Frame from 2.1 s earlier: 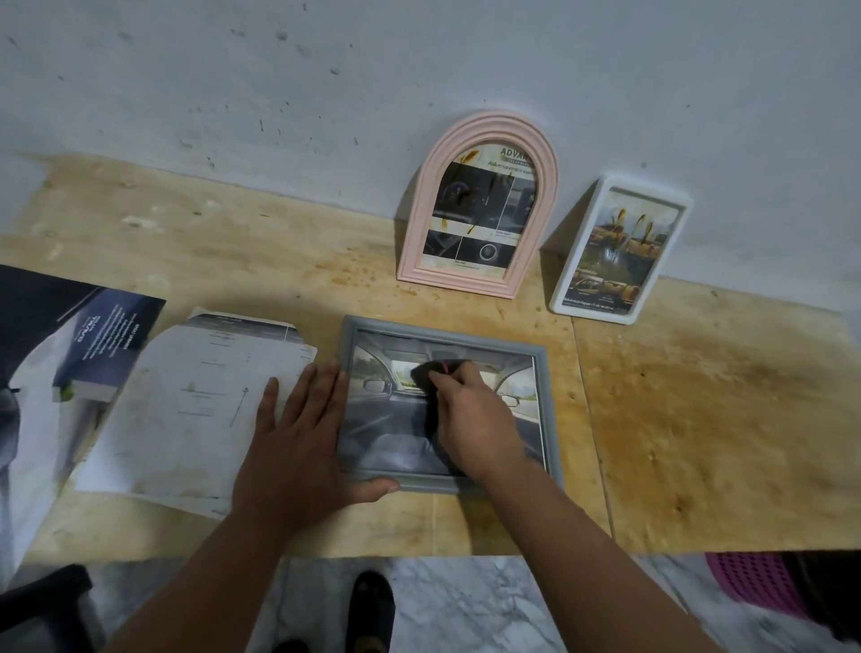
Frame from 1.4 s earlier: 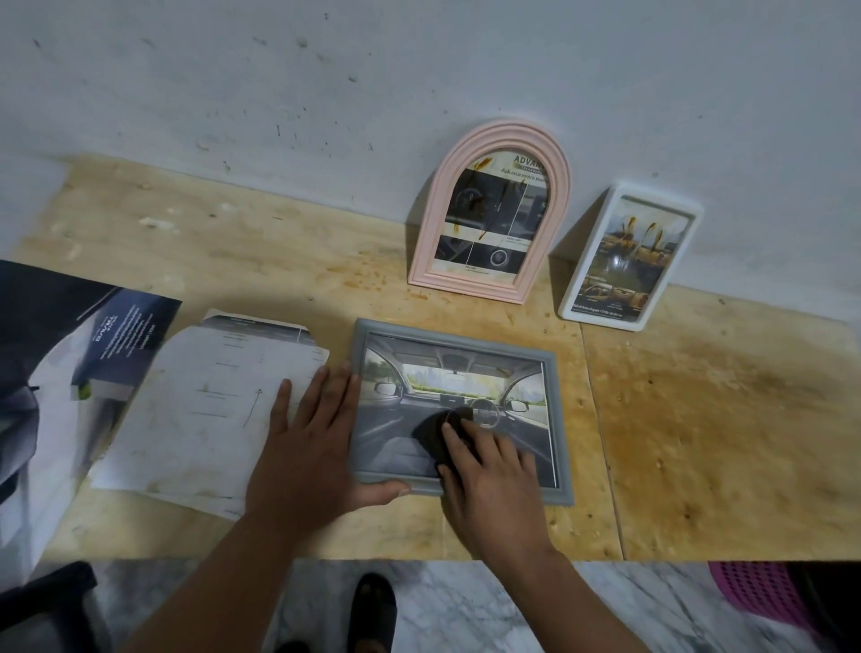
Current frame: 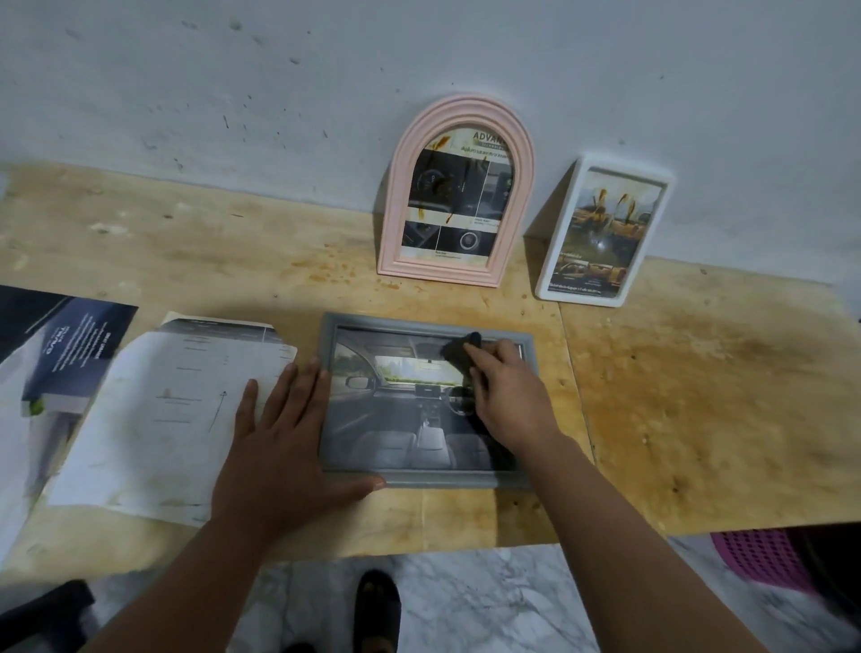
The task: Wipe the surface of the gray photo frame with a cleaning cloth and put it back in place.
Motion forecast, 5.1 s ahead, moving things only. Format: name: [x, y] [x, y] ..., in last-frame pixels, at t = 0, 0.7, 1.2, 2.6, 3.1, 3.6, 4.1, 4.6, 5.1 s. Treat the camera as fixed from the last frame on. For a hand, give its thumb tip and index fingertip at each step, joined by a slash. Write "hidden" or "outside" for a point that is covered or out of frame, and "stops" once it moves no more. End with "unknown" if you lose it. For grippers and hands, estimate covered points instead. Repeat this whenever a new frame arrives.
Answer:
black and red cleaning cloth: [461, 354] [471, 354] [469, 409] [494, 450] [498, 388] [522, 353] [516, 396] [460, 456] [479, 378]
right hand: [477, 370]/[468, 344] [480, 373]/[470, 348] [492, 399]/[471, 385] [511, 436]/[496, 437] [508, 417]/[511, 375] [531, 374]/[529, 349] [534, 417]/[535, 398] [461, 478]/[459, 465] [496, 376]/[485, 357]

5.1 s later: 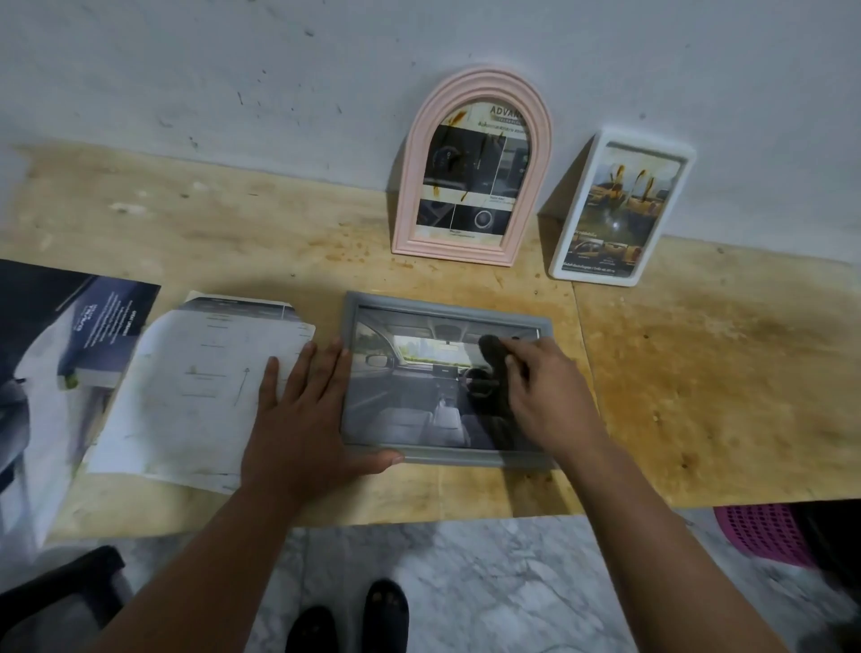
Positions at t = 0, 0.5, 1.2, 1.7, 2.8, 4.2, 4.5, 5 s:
black and red cleaning cloth: [495, 355] [462, 359] [436, 408] [475, 369] [488, 329] [405, 371] [392, 384] [377, 337]
right hand: [512, 354]/[500, 335] [469, 378]/[462, 355] [445, 432]/[426, 405] [485, 385]/[472, 362] [503, 340]/[489, 314] [415, 394]/[405, 360] [413, 415]/[390, 380] [399, 374]/[372, 344]

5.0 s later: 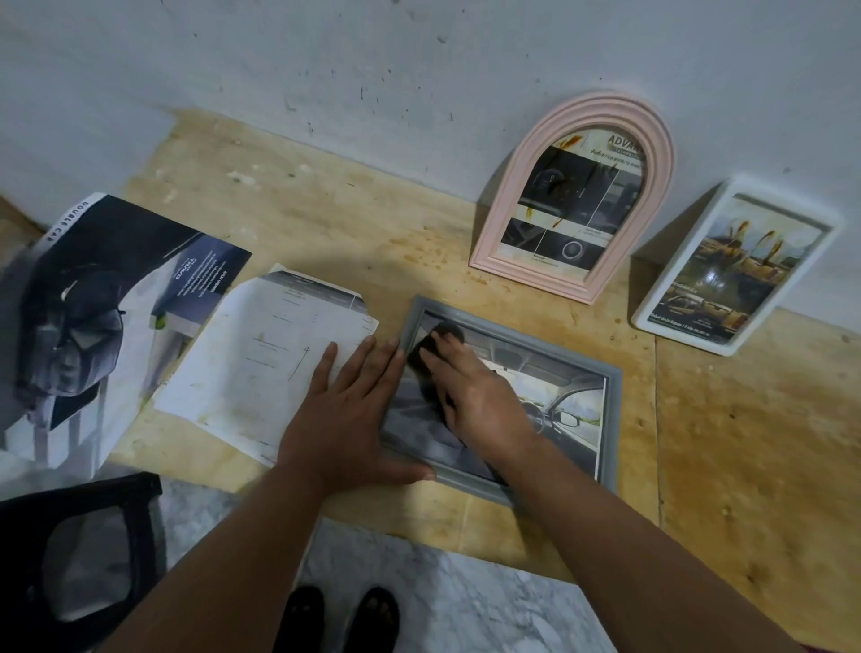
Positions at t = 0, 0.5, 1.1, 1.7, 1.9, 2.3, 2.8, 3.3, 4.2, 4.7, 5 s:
gray rectangular photo frame: [503, 408] [502, 408] [502, 405] [502, 409] [501, 410] [499, 408] [499, 407] [497, 409] [499, 410] [510, 420] [512, 369]
black and red cleaning cloth: [435, 347] [442, 342] [406, 431] [436, 394] [410, 438] [538, 372] [505, 439] [440, 451] [687, 507] stops
left hand: [431, 469]/[399, 352] [431, 470]/[395, 352] [427, 459]/[395, 357] [431, 470]/[397, 357] [431, 467]/[395, 357] [430, 469]/[396, 355] [430, 473]/[398, 354] [429, 469]/[398, 353] [425, 465]/[402, 357] [451, 432]/[412, 317] [421, 369]/[378, 270]
right hand: [448, 389]/[428, 353] [464, 353]/[446, 327] [421, 460]/[392, 443] [452, 416]/[437, 391] [436, 454]/[412, 440] [563, 378]/[550, 355] [545, 426]/[523, 406] [489, 483]/[464, 452] [651, 477]/[657, 458] [610, 480]/[609, 466] [638, 432]/[648, 407]

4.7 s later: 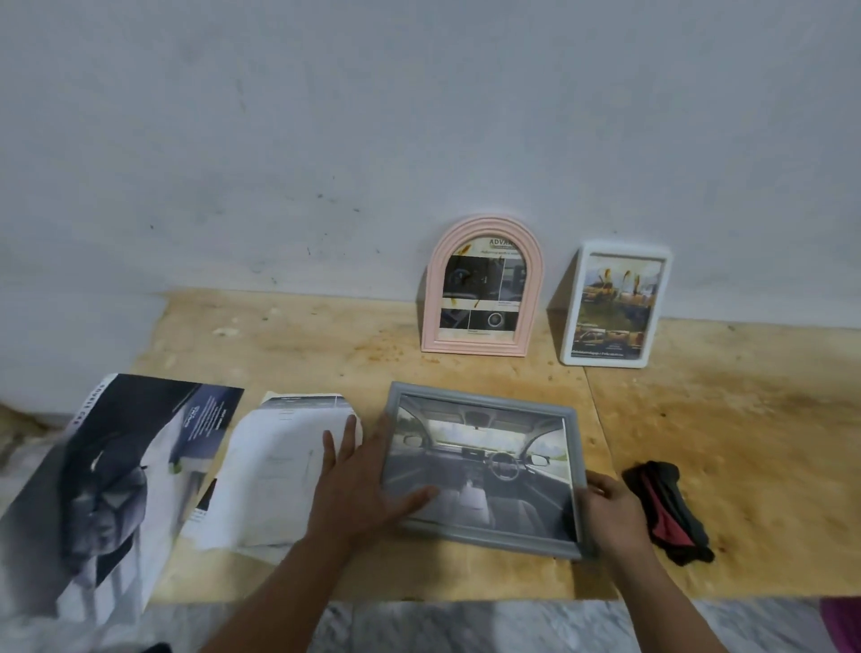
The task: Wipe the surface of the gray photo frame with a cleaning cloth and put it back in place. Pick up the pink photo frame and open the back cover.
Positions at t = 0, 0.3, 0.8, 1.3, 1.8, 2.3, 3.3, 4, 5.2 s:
gray rectangular photo frame: [484, 467] [463, 423] [312, 285] [304, 269] stops
pink arched photo frame: [482, 288] [482, 288] [482, 288] [482, 288] [482, 288] [482, 290] [460, 468] [457, 469] [470, 475]
brown arched backing board: hidden hidden hidden hidden hidden hidden [460, 464] [457, 468] [489, 338]
arch-cut white truck picture: [483, 288] [483, 288] [483, 288] [483, 288] [483, 288] [483, 290] hidden hidden [472, 472]
left hand: [432, 487]/[383, 404] [391, 439]/[347, 377] [235, 281]/[194, 269] [245, 263]/[198, 253] [433, 295]/[409, 281] [450, 300]/[438, 288] [455, 563]/[478, 527] [446, 534]/[392, 454] [452, 541]/[403, 457]
right hand: [580, 495]/[578, 484] [575, 445]/[579, 424] [391, 306]/[406, 272] [362, 299]/[397, 273] [512, 295]/[526, 274] [517, 284]/[541, 286] [530, 471]/[543, 453] [535, 458]/[536, 463] [555, 319]/[546, 314]

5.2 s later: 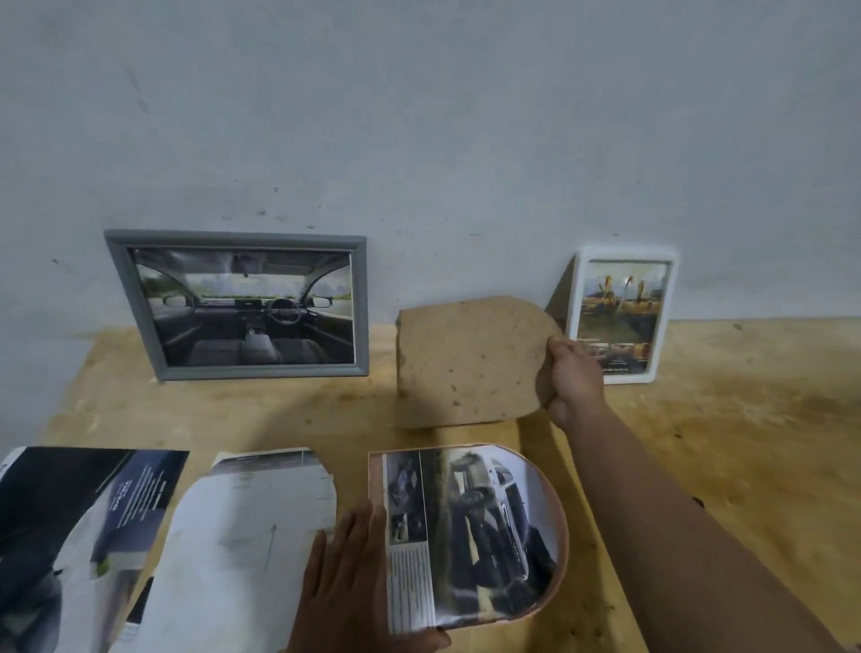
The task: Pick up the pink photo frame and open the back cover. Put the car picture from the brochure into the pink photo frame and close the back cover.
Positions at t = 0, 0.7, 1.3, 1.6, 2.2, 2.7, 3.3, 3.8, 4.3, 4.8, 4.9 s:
pink arched photo frame: [467, 539] [458, 535] [466, 544] [467, 542] [455, 539] [444, 536] [444, 536] [444, 536] [444, 536] [462, 546] [462, 544]
brown arched backing board: [478, 362] [463, 375] stops
arch-cut white truck picture: [470, 536] [465, 536] [482, 528] [474, 528] [449, 526] [81, 578] [71, 588] [73, 576] stops
white-backed arch-cut picture: [242, 555] [242, 555] [242, 555] [242, 555] [242, 555] [242, 555] [248, 566] [246, 577] [427, 541] [463, 537] [462, 535]
left hand: [450, 634]/[386, 520] [449, 651]/[387, 519] [445, 642]/[385, 514] [436, 623]/[397, 531] [315, 551]/[352, 565] outside outside outside [356, 551]/[343, 500] [404, 536]/[387, 504] [407, 542]/[391, 505]
right hand: [553, 339]/[542, 335] [512, 498]/[537, 480] [557, 503]/[557, 505] [547, 505]/[546, 504] [500, 450]/[472, 452] [145, 529]/[139, 497] [228, 545]/[252, 453] [243, 523]/[259, 478] [502, 502]/[499, 497] [541, 521]/[548, 494] [542, 521]/[544, 501]

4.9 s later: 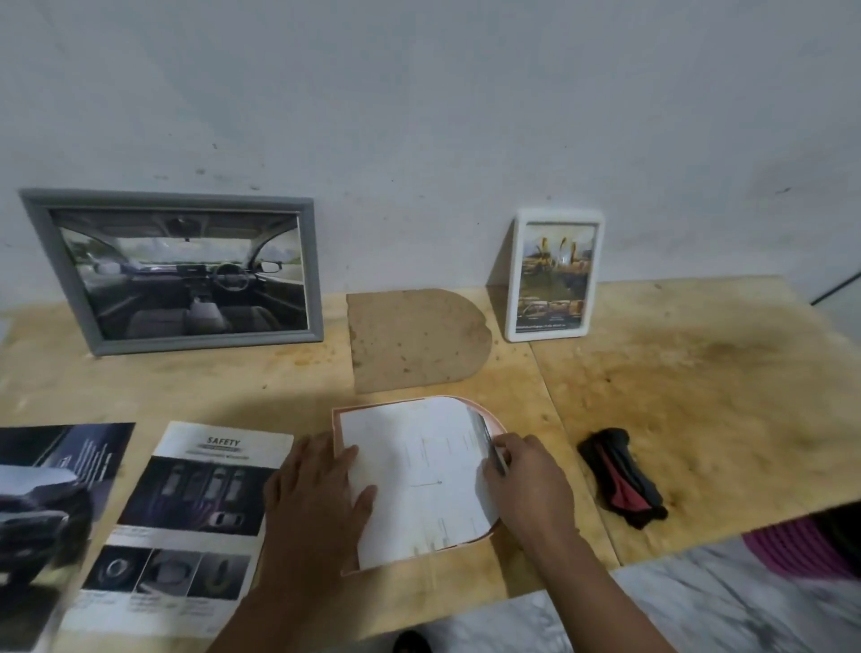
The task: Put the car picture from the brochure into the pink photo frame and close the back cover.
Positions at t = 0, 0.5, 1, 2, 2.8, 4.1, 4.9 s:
brown arched backing board: [418, 339] [418, 339] [417, 338] [473, 356] [434, 460] [430, 474] [430, 473]
left hand: [367, 487]/[350, 459] [377, 510]/[356, 466] [380, 510]/[357, 462] [344, 486]/[337, 435] [359, 489]/[334, 447] [365, 491]/[335, 445] [364, 491]/[349, 444]
right hand: [491, 458]/[493, 442] [474, 380]/[478, 375] [433, 359]/[498, 345] [550, 377]/[544, 360] [509, 472]/[521, 421] [437, 459]/[465, 410] [425, 475]/[464, 409]

